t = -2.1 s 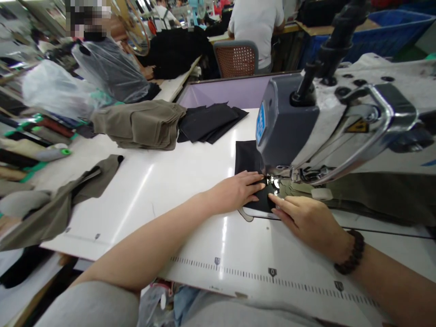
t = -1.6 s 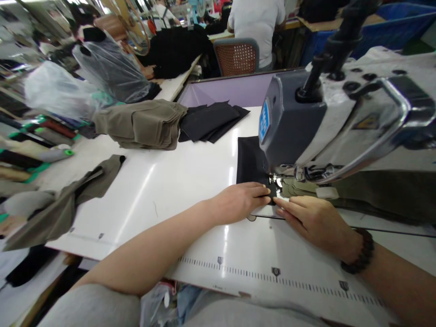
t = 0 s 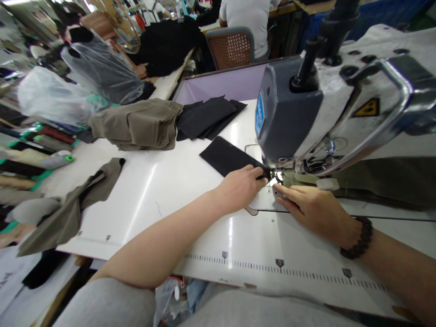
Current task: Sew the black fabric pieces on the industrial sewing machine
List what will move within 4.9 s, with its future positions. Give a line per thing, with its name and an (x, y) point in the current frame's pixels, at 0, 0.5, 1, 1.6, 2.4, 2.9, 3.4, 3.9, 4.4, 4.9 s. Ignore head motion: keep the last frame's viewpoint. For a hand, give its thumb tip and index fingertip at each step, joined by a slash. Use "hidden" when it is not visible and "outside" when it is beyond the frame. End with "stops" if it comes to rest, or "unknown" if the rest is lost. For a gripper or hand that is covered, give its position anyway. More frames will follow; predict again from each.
folded black fabric piece: (233, 162) (230, 187) (233, 192) (234, 187) (232, 166) (229, 166) (218, 124) (219, 129) stops
olive fabric piece with black backing: (381, 179) (381, 179) (381, 179) (381, 179) (381, 179) (381, 179) (386, 177) (389, 176) (385, 177) (396, 188)
left hand: (262, 187)/(263, 186) (273, 201)/(267, 199) (274, 217)/(270, 214) (269, 211)/(274, 204) (264, 183)/(267, 182) (261, 183)/(265, 179) (226, 134)/(233, 127) (244, 232)/(256, 223) (247, 243)/(260, 234) (266, 258)/(279, 245)
right hand: (280, 200)/(274, 189) (282, 200)/(276, 188) (283, 220)/(278, 212) (283, 213)/(279, 206) (280, 203)/(276, 192) (282, 204)/(273, 193) unknown

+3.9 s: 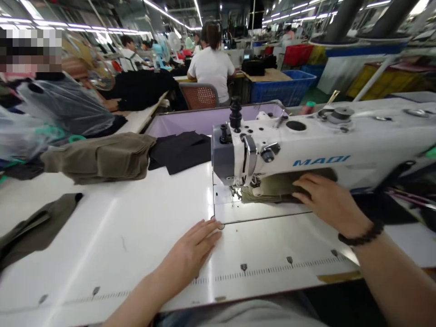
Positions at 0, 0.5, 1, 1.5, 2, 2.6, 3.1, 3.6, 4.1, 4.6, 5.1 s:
olive fabric piece with black backing: (293, 183) (293, 184) (295, 190) (295, 275) (253, 287) (214, 279) (210, 273) (205, 274) (211, 243) (211, 239) (211, 231)
left hand: (212, 245)/(222, 235) (214, 254)/(225, 244) (228, 260)/(238, 248) (261, 249)/(280, 237) (215, 254)/(229, 238) (173, 270)/(191, 256) (170, 277)/(187, 264) (156, 278)/(175, 271) (175, 259)/(183, 262) (179, 247)/(178, 225) (181, 241)/(186, 226)
right hand: (295, 190)/(292, 186) (297, 188)/(296, 193) (306, 193)/(305, 196) (317, 306)/(301, 305) (280, 288)/(260, 286) outside/(252, 283) (277, 290)/(244, 270) (270, 278)/(250, 275) (254, 243)/(253, 243) (252, 238)/(253, 220) (249, 232)/(245, 228)

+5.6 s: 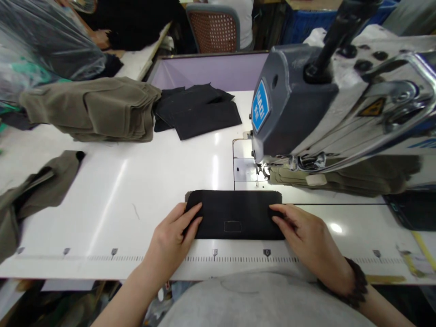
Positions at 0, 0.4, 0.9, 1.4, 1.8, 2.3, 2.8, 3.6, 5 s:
olive fabric piece with black backing: (234, 214) (234, 214) (235, 215) (240, 218) (240, 217) (240, 217) (239, 216) (234, 214) (246, 166)
left hand: (197, 217)/(202, 204) (197, 216)/(201, 203) (197, 216)/(202, 205) (197, 220)/(200, 204) (197, 220)/(199, 204) (196, 215)/(199, 204) (211, 217)/(218, 206) (230, 219)/(228, 198) (257, 193)/(254, 171)
right hand: (278, 216)/(270, 209) (278, 215)/(270, 206) (277, 217)/(271, 205) (277, 225)/(273, 206) (278, 222)/(273, 204) (278, 221)/(271, 206) (270, 219)/(269, 204) (236, 226)/(233, 204) (271, 200)/(263, 190)

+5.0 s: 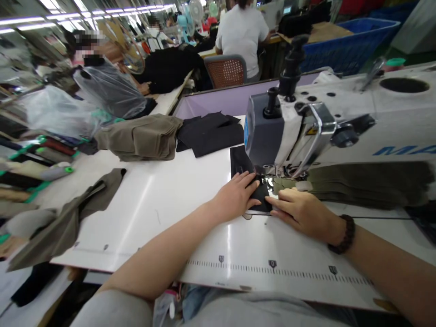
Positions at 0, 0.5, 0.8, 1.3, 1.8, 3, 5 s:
olive fabric piece with black backing: (249, 178) (250, 175) (249, 175) (249, 174) (248, 170) (245, 156) (230, 203)
left hand: (261, 203)/(258, 183) (260, 200)/(259, 181) (260, 200)/(259, 181) (259, 199)/(258, 181) (256, 203)/(261, 199) (258, 183)/(258, 185) (263, 214)/(262, 197)
right hand: (273, 210)/(267, 201) (272, 208)/(267, 198) (273, 209)/(267, 198) (273, 208)/(267, 197) (273, 211)/(268, 203) (270, 202)/(265, 192) (307, 229)/(295, 210)

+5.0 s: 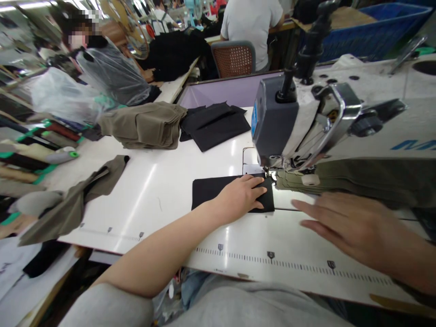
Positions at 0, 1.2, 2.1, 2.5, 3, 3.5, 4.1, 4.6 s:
olive fabric piece with black backing: (232, 194) (231, 181) (229, 165) (228, 163) (239, 200) (251, 179) (252, 170) (252, 169)
left hand: (264, 207)/(264, 190) (261, 200)/(266, 195) (258, 181)/(262, 181) (241, 175)/(250, 166) (214, 185)/(212, 162) (262, 207)/(264, 190) (262, 196)/(265, 181) (262, 194)/(264, 181)
right hand: (309, 223)/(298, 204) (273, 205)/(270, 197) (273, 198)/(270, 189) (274, 198)/(271, 190) (276, 200)/(271, 192) (275, 211)/(270, 204) (274, 201)/(270, 194) (273, 202)/(269, 193)

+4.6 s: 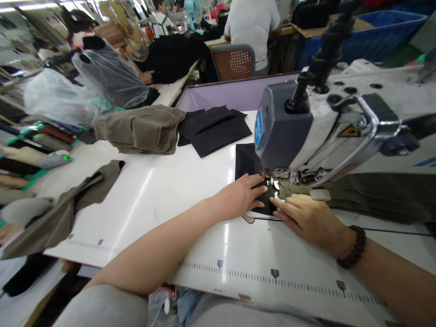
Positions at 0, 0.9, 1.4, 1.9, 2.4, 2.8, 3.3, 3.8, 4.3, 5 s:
olive fabric piece with black backing: (254, 177) (253, 170) (251, 160) (250, 158) (249, 156) (237, 167) (233, 203) (232, 192) (230, 175) (230, 175)
left hand: (265, 205)/(266, 190) (264, 204)/(266, 200) (264, 192)/(264, 188) (263, 190)/(264, 188) (263, 190)/(263, 188) (264, 201)/(260, 194) (261, 228)/(268, 219) (261, 213)/(266, 206) (262, 191)/(263, 189) (248, 190)/(247, 186)
right hand: (277, 214)/(272, 202) (276, 214)/(273, 202) (274, 210)/(272, 195) (274, 209)/(272, 194) (275, 208)/(273, 197) (278, 208)/(274, 198) (282, 232)/(279, 223) (278, 218)/(275, 212) (277, 209)/(273, 198) (282, 212)/(271, 202)

